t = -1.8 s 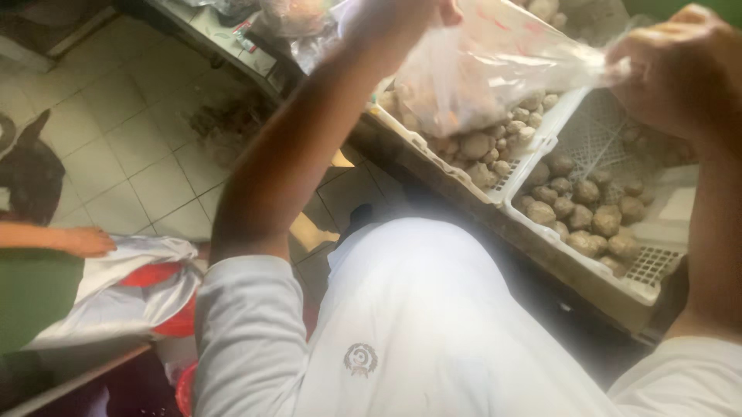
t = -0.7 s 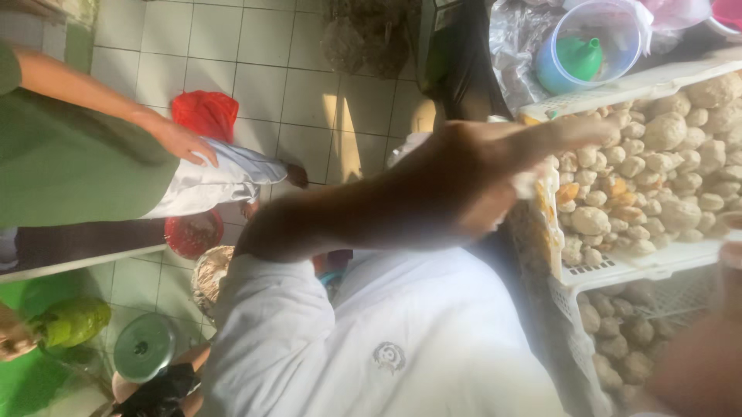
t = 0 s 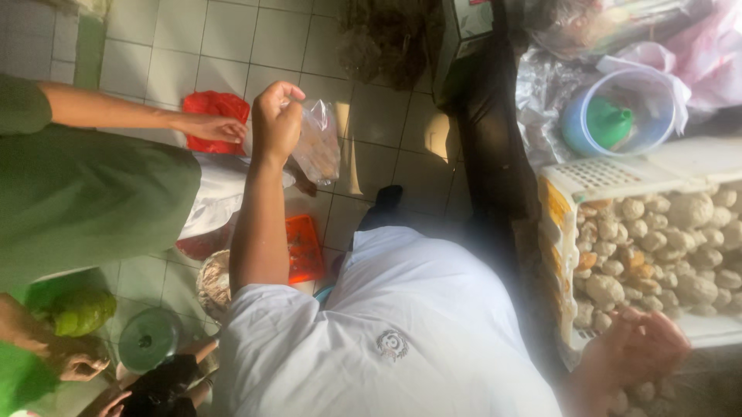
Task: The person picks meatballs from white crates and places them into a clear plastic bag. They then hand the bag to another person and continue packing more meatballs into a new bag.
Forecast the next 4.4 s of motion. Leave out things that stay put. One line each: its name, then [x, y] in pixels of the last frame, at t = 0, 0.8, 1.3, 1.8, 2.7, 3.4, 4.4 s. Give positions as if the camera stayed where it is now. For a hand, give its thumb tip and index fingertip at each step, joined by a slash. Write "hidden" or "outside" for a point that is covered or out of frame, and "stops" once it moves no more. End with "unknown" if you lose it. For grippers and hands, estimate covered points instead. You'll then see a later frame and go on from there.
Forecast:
clear plastic bag of meatballs: [317, 142] [254, 82] [241, 82] [243, 55] [567, 337] outside outside
left hand: [292, 104]/[299, 96] [237, 105]/[235, 100] [218, 52]/[220, 51] [204, 6]/[209, 12] [481, 313]/[588, 298] outside outside
right hand: [629, 312]/[645, 316] [421, 172]/[431, 159] [418, 178]/[425, 167] [438, 187]/[447, 180] [488, 258]/[498, 254] [519, 360]/[521, 360] outside

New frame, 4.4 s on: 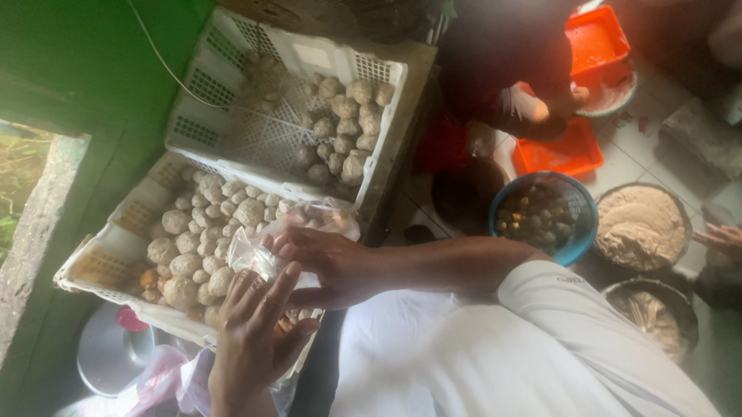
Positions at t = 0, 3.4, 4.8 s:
left hand: [313, 319]/[289, 266] [195, 325]/[164, 329] [182, 322]/[170, 328]
right hand: [285, 307]/[275, 278] outside [302, 259]/[288, 248]

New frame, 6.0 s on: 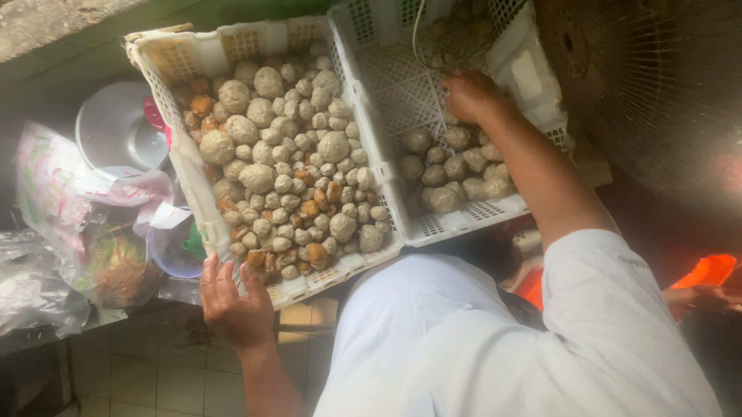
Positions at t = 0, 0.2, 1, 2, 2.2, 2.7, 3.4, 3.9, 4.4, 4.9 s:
left hand: [243, 266]/[231, 262] [245, 266]/[234, 263] [246, 261]/[234, 260] [265, 257]/[251, 255] [263, 262]/[250, 260] [268, 264]/[251, 267] [269, 260]/[255, 258] stops
right hand: [448, 102]/[450, 82] [450, 79]/[449, 57] [459, 23]/[463, 6] [508, 165]/[515, 153] [494, 114]/[505, 84] unknown

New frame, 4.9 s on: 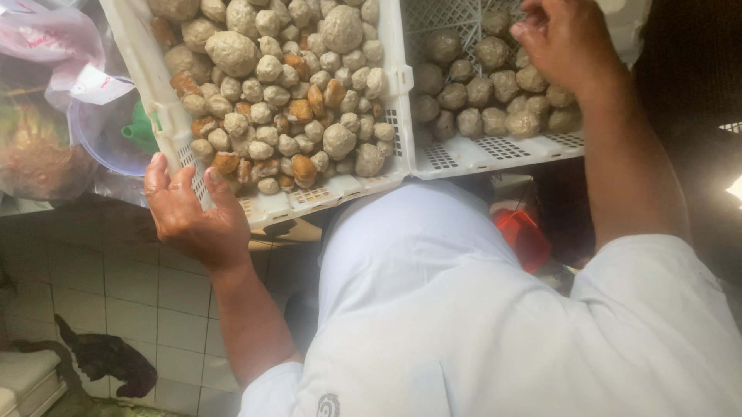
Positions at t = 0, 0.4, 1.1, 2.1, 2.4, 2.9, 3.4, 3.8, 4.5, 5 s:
left hand: [211, 169]/[193, 170] [212, 166]/[193, 167] [211, 168]/[196, 169] [211, 169]/[196, 170] [210, 164]/[192, 165] [208, 158]/[191, 160] [214, 164]/[197, 164] [228, 160]/[192, 155] [274, 144]/[243, 119] [268, 143]/[244, 120]
right hand: [507, 36]/[518, 16] [533, 96]/[537, 67] [462, 124]/[455, 110] [484, 122]/[458, 86] [531, 95]/[508, 62] [571, 100]/[556, 80] [488, 80]/[494, 42] [510, 118]/[516, 88] [502, 51]/[507, 38] [537, 102]/[544, 70]

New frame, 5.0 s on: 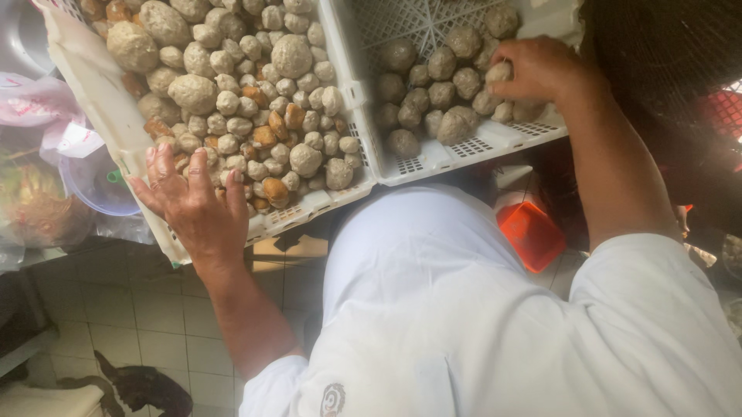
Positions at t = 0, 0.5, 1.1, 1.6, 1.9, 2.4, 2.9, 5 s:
large grey meatball: hidden [513, 69] [506, 57] [499, 46] stops
small grey meatball: hidden hidden hidden hidden hidden [499, 88] [372, 18] hidden
right hand: [495, 95]/[497, 64] [518, 99]/[518, 80] [493, 72]/[494, 57] [503, 106]/[507, 88] [495, 122]/[509, 109] [497, 109]/[495, 86] [372, 44]/[371, 14] outside

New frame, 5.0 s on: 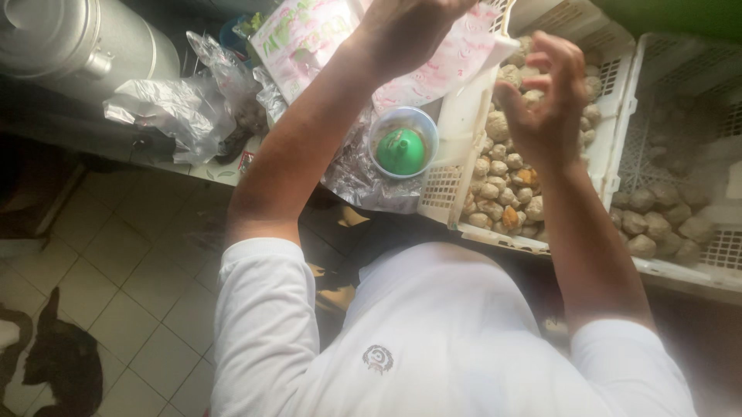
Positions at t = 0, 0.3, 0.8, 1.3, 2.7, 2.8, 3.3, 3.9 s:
bundle of pink-printed plastic bags: hidden [431, 49] [380, 33] [396, 49] [406, 92] [415, 94] [400, 88] [400, 88]
empty clear plastic bag with red print: hidden hidden hidden [361, 45] [316, 256] [330, 252] [349, 265] [654, 328]
right hand: [511, 85]/[534, 57] [438, 40]/[442, 36] [407, 58]/[418, 56] [436, 42]/[439, 38] [427, 104]/[434, 86] [433, 101]/[435, 97] [426, 93]/[431, 76] [682, 308]/[702, 282]

